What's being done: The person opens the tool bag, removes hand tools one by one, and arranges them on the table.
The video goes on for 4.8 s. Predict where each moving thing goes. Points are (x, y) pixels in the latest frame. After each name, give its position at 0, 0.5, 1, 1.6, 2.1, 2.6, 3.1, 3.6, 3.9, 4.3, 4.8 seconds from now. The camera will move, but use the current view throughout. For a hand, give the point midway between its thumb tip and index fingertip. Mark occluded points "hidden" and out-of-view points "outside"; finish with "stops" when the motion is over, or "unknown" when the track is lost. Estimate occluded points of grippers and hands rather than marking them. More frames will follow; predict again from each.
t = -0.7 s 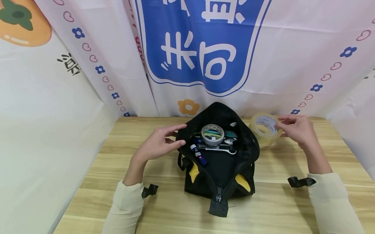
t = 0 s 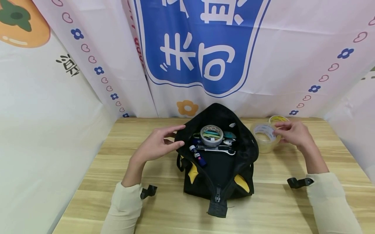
right hand: (267, 129) (268, 126) (255, 114) (237, 110) (223, 113) (211, 120) (202, 128) (202, 135) (201, 138) (202, 141) (204, 136)

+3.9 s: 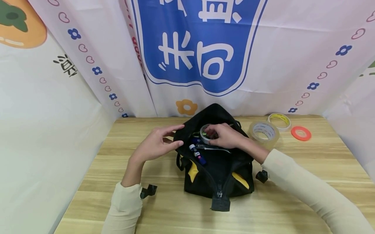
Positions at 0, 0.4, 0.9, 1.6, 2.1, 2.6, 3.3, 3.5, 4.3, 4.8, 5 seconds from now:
white tape roll: (209, 134) (209, 135) (211, 129) (243, 111) (266, 112) (279, 119) (290, 127) (292, 129) (288, 141) stops
right hand: (201, 137) (201, 140) (204, 135) (235, 119) (258, 119) (271, 125) (283, 133) (284, 135) (280, 145) (277, 145) (276, 144)

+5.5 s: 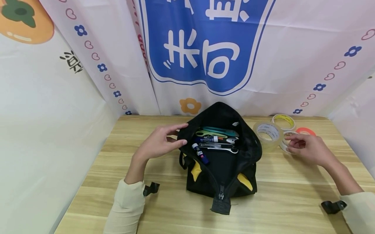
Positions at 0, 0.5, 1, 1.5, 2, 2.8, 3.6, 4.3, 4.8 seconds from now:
navy glue stick with white end: (200, 154) (200, 154) (200, 154) (200, 154) (200, 154) (200, 154) (200, 154) (201, 153) (206, 142)
right hand: (280, 144) (275, 133) (264, 125) (252, 119) (229, 119) (204, 132) (197, 149) (196, 152) (202, 141)

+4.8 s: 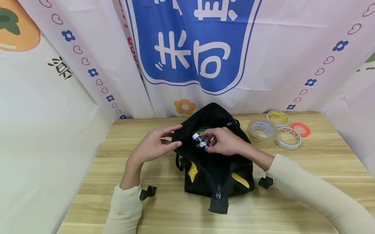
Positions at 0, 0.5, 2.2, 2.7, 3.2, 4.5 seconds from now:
navy glue stick with white end: (201, 142) (220, 127) (264, 155) (262, 160) (263, 163) (262, 164)
right hand: (198, 142) (217, 127) (259, 153) (257, 157) (257, 159) (257, 136)

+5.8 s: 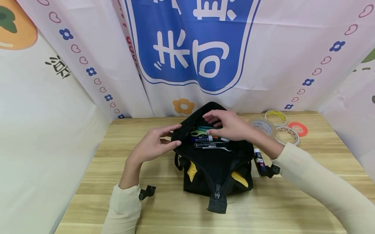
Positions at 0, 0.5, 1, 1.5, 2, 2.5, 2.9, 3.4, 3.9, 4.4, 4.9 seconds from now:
blue and white glue stick: (202, 139) (202, 139) (202, 139) (200, 140) (202, 139) (211, 135) (228, 129) (254, 134) (268, 147) (272, 156) (271, 162)
right hand: (200, 125) (195, 128) (194, 132) (195, 137) (199, 137) (209, 135) (227, 130) (252, 136) (265, 147) (269, 155) (267, 159)

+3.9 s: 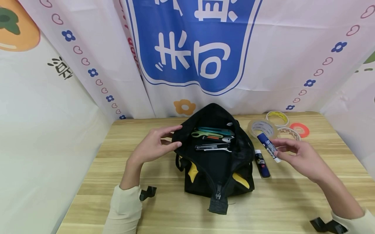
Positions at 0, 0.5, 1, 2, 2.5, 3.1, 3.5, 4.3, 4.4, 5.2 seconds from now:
blue and white glue stick: (270, 148) (274, 157) (273, 163) (269, 163) stops
black and silver stapler: (211, 147) (211, 147) (211, 147) (211, 147) (211, 147) (211, 147) (211, 147) (208, 148) (208, 148) (204, 143)
right hand: (267, 148) (271, 156) (268, 160) (267, 144) (241, 134) (213, 133) (204, 137) (201, 145) (201, 146) (199, 143)

